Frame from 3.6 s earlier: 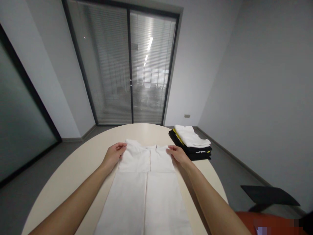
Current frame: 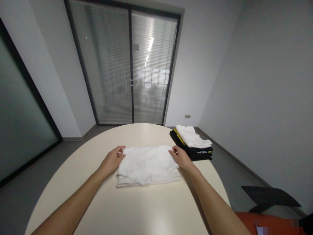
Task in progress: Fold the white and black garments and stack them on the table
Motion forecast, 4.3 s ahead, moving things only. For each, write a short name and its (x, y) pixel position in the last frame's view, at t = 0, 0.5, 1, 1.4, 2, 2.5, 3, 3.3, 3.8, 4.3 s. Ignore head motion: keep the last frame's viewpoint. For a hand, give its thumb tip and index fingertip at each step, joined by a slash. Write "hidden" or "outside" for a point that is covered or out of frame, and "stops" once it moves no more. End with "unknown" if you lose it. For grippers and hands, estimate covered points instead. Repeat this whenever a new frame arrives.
white sleeveless dress: (148, 165) (148, 166) (150, 165) (149, 169) (148, 164) (148, 159) (149, 162) (150, 162) (149, 167) (168, 188)
left hand: (127, 156)/(126, 149) (123, 175)/(132, 170) (126, 159)/(131, 158) (124, 175)/(126, 173) (128, 181)/(131, 173) (138, 172)/(133, 172) (138, 176)/(148, 165) (144, 184)/(148, 166) (155, 191)/(153, 175) (160, 190)/(165, 184)
right hand: (170, 152)/(172, 153) (174, 172)/(165, 166) (172, 157)/(167, 156) (174, 172)/(169, 171) (169, 176)/(165, 168) (152, 176)/(153, 155) (150, 167)/(152, 158) (149, 171)/(149, 157) (157, 179)/(153, 157) (167, 160)/(165, 159)

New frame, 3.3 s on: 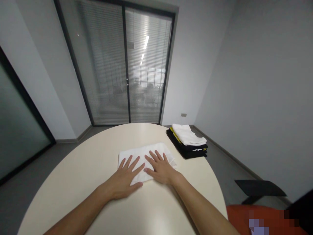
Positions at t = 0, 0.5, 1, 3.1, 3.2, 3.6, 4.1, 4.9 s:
white sleeveless dress: (146, 161) (145, 166) (164, 186) hidden (187, 135) (188, 136) stops
left hand: (140, 184)/(145, 165) (151, 189)/(149, 174) (156, 189)/(160, 182) (136, 164)/(135, 156) (136, 164)/(134, 156) (136, 164)/(135, 156) (138, 160)/(137, 151) (140, 161)/(139, 152)
right hand: (145, 170)/(146, 156) (153, 177)/(149, 156) (163, 159)/(162, 158) unknown

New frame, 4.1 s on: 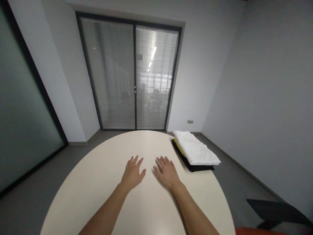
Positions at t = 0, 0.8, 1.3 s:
right hand: (156, 165)/(158, 157) (153, 173)/(155, 162) (198, 145)/(204, 143)

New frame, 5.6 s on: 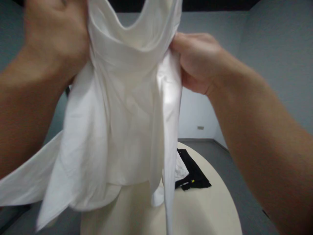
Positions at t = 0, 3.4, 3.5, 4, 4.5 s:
white shirt: (180, 168) hidden (131, 141) (128, 186) (130, 187)
black T-shirt with yellow and white print: (191, 173) (191, 173) (191, 173) (191, 173) (172, 168)

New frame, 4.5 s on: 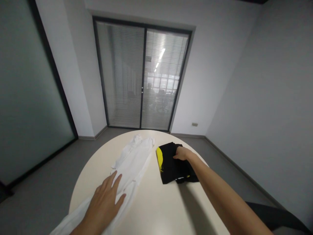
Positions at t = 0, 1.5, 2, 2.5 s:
black T-shirt with yellow and white print: (172, 163) hidden (125, 149) (128, 174)

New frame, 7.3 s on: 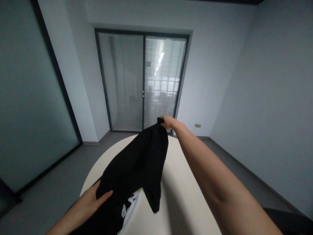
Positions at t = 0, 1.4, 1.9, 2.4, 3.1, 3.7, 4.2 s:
plain black T-shirt: (134, 170) (127, 176) (129, 172) (112, 168) (102, 161) (107, 165) (107, 165)
left hand: (110, 186)/(110, 175) (134, 155)/(135, 151) (120, 196)/(121, 164) (109, 184)/(115, 162) (127, 157)/(123, 146) (153, 171)/(151, 161) (154, 171)/(152, 162)
right hand: (161, 126)/(160, 119) (149, 148)/(153, 142) (150, 160)/(158, 155) (134, 154)/(137, 150) (173, 166)/(173, 163) (164, 171)/(166, 161) (164, 171)/(166, 161)

